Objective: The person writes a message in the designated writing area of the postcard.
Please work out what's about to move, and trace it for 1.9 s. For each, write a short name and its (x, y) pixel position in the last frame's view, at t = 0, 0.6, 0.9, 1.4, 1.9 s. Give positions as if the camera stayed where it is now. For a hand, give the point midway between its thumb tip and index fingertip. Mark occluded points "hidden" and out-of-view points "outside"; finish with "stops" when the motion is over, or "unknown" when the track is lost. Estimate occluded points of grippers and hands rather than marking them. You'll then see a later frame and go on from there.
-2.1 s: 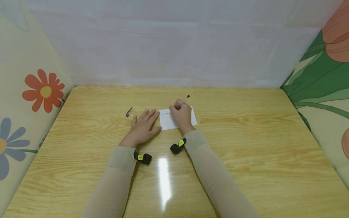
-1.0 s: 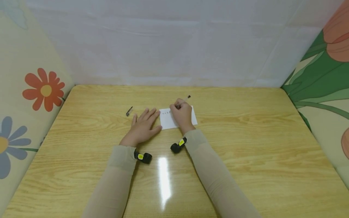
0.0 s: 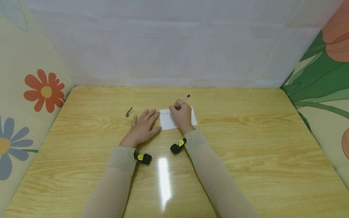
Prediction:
clear pen with black grip: (182, 103) (183, 104) (185, 104) (192, 106) hidden
right hand: (163, 109) (163, 107) (164, 106) (170, 107) unknown

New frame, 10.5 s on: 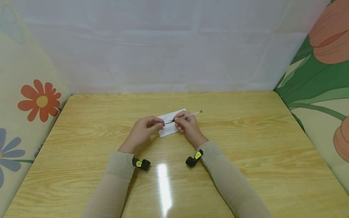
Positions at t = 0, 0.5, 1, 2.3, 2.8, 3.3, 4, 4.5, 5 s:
clear pen with black grip: (186, 117) (186, 117) (186, 117) (184, 117) (180, 120) (177, 125) (174, 130) stops
pen cap with black clip: (167, 122) (168, 122) (169, 122) (166, 121) (162, 118) (160, 117) (160, 118) (160, 117) (163, 116)
left hand: (153, 123) (153, 123) (153, 124) (151, 122) (147, 117) (146, 115) stops
right hand: (164, 118) (164, 118) (164, 119) (162, 119) (158, 119) (158, 120) stops

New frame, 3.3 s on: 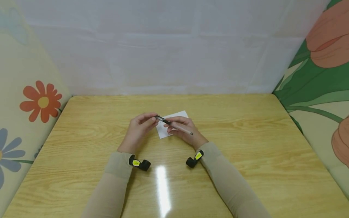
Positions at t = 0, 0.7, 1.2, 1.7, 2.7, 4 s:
clear pen with black grip: (177, 127) (174, 132) (174, 132) (176, 130) (190, 119) hidden
pen cap with black clip: (160, 118) (160, 119) (160, 119) (163, 117) (182, 105) hidden
right hand: (158, 121) (158, 124) (159, 124) (160, 123) (177, 113) unknown

